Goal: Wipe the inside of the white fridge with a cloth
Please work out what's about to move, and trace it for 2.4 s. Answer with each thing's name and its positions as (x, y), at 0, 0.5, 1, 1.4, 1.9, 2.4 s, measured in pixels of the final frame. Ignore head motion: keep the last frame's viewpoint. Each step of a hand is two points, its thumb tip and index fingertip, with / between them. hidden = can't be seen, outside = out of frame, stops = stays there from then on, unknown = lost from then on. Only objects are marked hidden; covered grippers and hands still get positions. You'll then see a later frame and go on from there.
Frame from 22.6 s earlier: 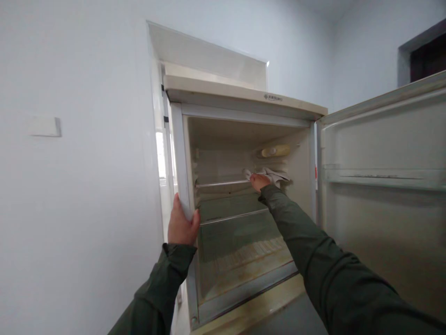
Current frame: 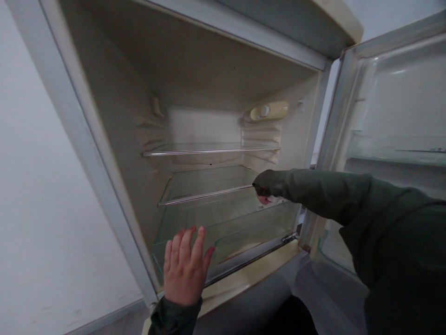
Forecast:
white cleaning cloth: hidden (180, 232) (275, 233) (259, 234) (240, 216) (212, 233)
clear greenish plastic drawer: (226, 229) (241, 231) (231, 231) (232, 227) (223, 202) (224, 203)
left hand: (208, 243)/(202, 230) (199, 311)/(200, 298) (166, 318)/(153, 310) (141, 260)/(141, 255) (139, 264)/(142, 262) (140, 264)/(142, 264)

